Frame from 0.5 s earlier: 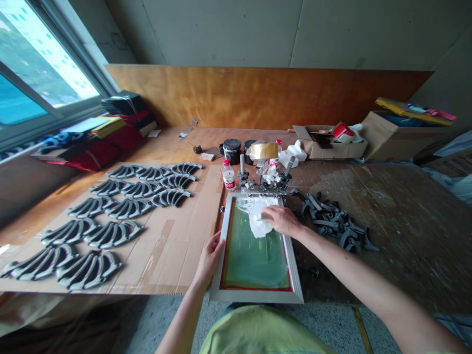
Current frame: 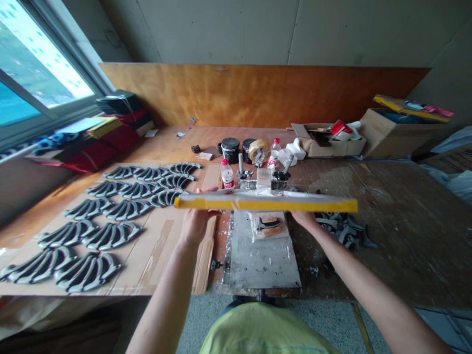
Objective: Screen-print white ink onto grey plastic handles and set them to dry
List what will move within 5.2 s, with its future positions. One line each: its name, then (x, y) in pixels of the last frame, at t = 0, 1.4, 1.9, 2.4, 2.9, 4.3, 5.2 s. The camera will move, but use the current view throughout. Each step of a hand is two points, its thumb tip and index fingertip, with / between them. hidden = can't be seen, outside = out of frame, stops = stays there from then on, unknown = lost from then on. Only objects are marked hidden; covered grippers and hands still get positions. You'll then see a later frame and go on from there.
screen printing frame with green mesh: (264, 201) (259, 181) (259, 181) (261, 190) (255, 245) (264, 209) (260, 179)
small squeegee: (264, 179) (264, 179) (264, 179) (264, 179) (262, 197) (265, 182) (265, 182)
grey curved plastic handle: hidden (305, 212) (293, 211) (265, 226) hidden (268, 226) hidden
left hand: (203, 192)/(215, 196) (206, 226)/(204, 232) (206, 215)/(208, 221) (201, 187)/(213, 196) (224, 242)/(219, 232) (202, 196)/(215, 201) unknown

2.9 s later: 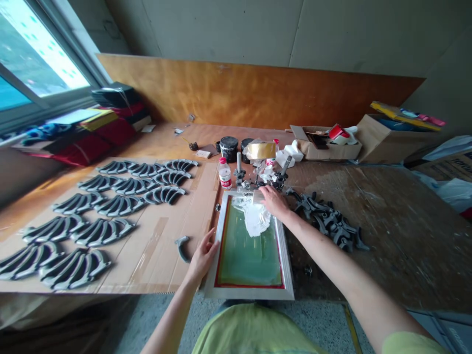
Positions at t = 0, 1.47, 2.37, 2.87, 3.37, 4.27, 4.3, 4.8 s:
screen printing frame with green mesh: (250, 245) (260, 208) (258, 179) (258, 179) (255, 234) (251, 245) stops
small squeegee: (259, 197) (262, 182) (262, 182) (262, 182) (262, 182) (259, 221) (259, 217) (258, 195)
grey curved plastic handle: hidden (264, 226) hidden hidden (170, 257) stops
grey curved plastic handle: hidden hidden (316, 218) (269, 221) hidden hidden hidden hidden
left hand: (219, 241)/(214, 231) (198, 194)/(211, 198) unknown
right hand: (262, 201)/(259, 191) (281, 203)/(281, 198) (318, 222)/(317, 217) (270, 225)/(266, 220) (284, 214)/(278, 208) (268, 221)/(263, 226) (267, 220)/(262, 224) (259, 200)/(253, 186)

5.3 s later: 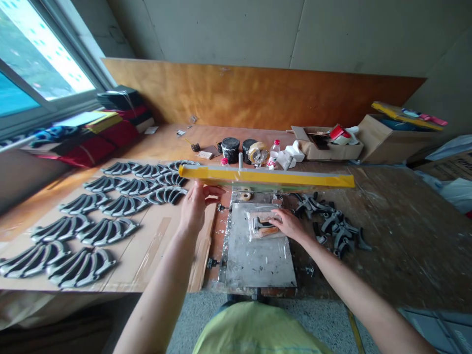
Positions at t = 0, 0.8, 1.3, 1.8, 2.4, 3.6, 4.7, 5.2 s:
screen printing frame with green mesh: (264, 181) (259, 179) (259, 179) (257, 237) (252, 244) (266, 197) (268, 179) (268, 179)
small squeegee: hidden hidden hidden (262, 184) (263, 219) (263, 181) stops
grey curved plastic handle: (266, 222) (158, 265) (161, 263) (167, 258) stops
grey curved plastic handle: hidden (315, 225) (266, 223) hidden hidden (267, 225) (158, 268) (156, 266)
grey curved plastic handle: hidden hidden hidden hidden hidden hidden (314, 239) (263, 224)
left hand: (199, 177)/(214, 185) (161, 265)/(168, 275) (190, 206)/(193, 212) (206, 216)/(215, 219) (222, 240)/(221, 233) (202, 187)/(214, 192) (160, 269)/(167, 278) (186, 214)/(188, 220)
right hand: (274, 219)/(273, 212) (314, 230)/(315, 220) (269, 227)/(262, 223) (290, 208)/(292, 204) (268, 219)/(263, 223) (280, 208)/(280, 206) (317, 240)/(309, 229) (271, 226)/(264, 224)

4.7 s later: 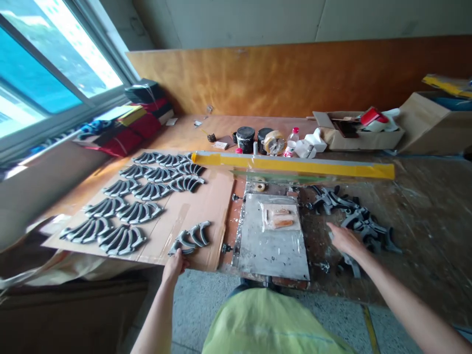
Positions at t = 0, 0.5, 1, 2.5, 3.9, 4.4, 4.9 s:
screen printing frame with green mesh: (288, 170) (288, 170) (272, 225) (268, 238) (295, 172) stops
small squeegee: (279, 171) (279, 171) (279, 171) (278, 183) hidden hidden hidden
grey curved plastic handle: (332, 235) (278, 217) hidden hidden (172, 263) (176, 252) (170, 255)
left hand: (181, 248)/(187, 256) (202, 202)/(204, 207) (220, 202)/(229, 205) (230, 223)/(230, 217) (171, 260)/(185, 261) (181, 246)/(181, 252) (207, 228)/(202, 232)
right hand: (335, 237)/(327, 224) (285, 218)/(277, 216) unknown

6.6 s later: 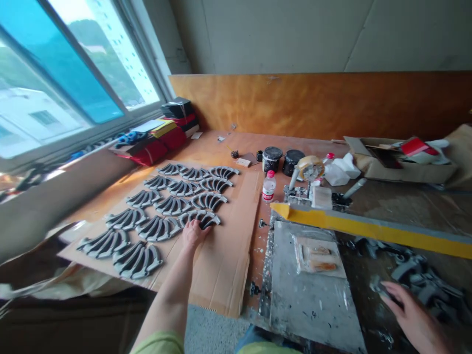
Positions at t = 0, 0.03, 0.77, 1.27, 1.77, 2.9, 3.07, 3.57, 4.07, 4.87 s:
screen printing frame with green mesh: (361, 224) (361, 224) (355, 216) (313, 289) (307, 283) (382, 226) (384, 228) (384, 228) (384, 228) (323, 294)
small squeegee: (322, 197) (322, 197) (315, 208) (311, 216) (310, 255) hidden hidden hidden hidden (316, 218)
grey curved plastic handle: (384, 291) (380, 288) (314, 259) hidden hidden (321, 257) (319, 255) (231, 258) (229, 267) (229, 267)
grey curved plastic handle: hidden hidden hidden hidden hidden hidden hidden (407, 262) (354, 251) hidden
left hand: (209, 228)/(202, 223) (208, 228)/(202, 222) (259, 201)/(266, 210) (271, 268)/(260, 249) (267, 266)/(259, 251) (269, 204)/(274, 207) (280, 225)/(280, 226) (241, 258)/(237, 273) unknown
right hand: (381, 295)/(377, 285) (381, 295)/(377, 285) (318, 265)/(307, 256) (328, 229)/(325, 214) (331, 261)/(322, 264) (334, 253)/(332, 245) (322, 263)/(321, 256) (393, 264)/(396, 261) (366, 262)/(360, 251) (335, 228)/(332, 209)

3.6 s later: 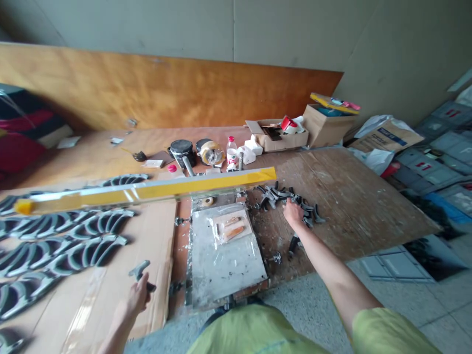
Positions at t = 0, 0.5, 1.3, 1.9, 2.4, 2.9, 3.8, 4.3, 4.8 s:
screen printing frame with green mesh: (184, 189) (184, 189) (210, 256) (210, 253) (210, 257) (213, 212) (208, 182) (208, 182) (211, 245)
small squeegee: hidden hidden (216, 196) (226, 229) (220, 219) (213, 186) stops
grey curved plastic handle: (141, 273) (139, 284) (139, 284) (139, 284) (139, 284) (139, 284) (139, 284) (139, 284) hidden
grey curved plastic handle: (288, 203) (257, 209) hidden hidden hidden (230, 225) (116, 306) (65, 330) (65, 330)
grey curved plastic handle: hidden hidden hidden hidden hidden hidden (287, 210) (230, 223) hidden
right hand: (281, 207)/(283, 204) (263, 214)/(260, 208) (233, 198)/(227, 184) (238, 224)/(232, 231) (225, 221)/(218, 219) (241, 205)/(241, 199) (284, 210)/(287, 213) (236, 224)/(233, 223) (248, 201)/(243, 196)

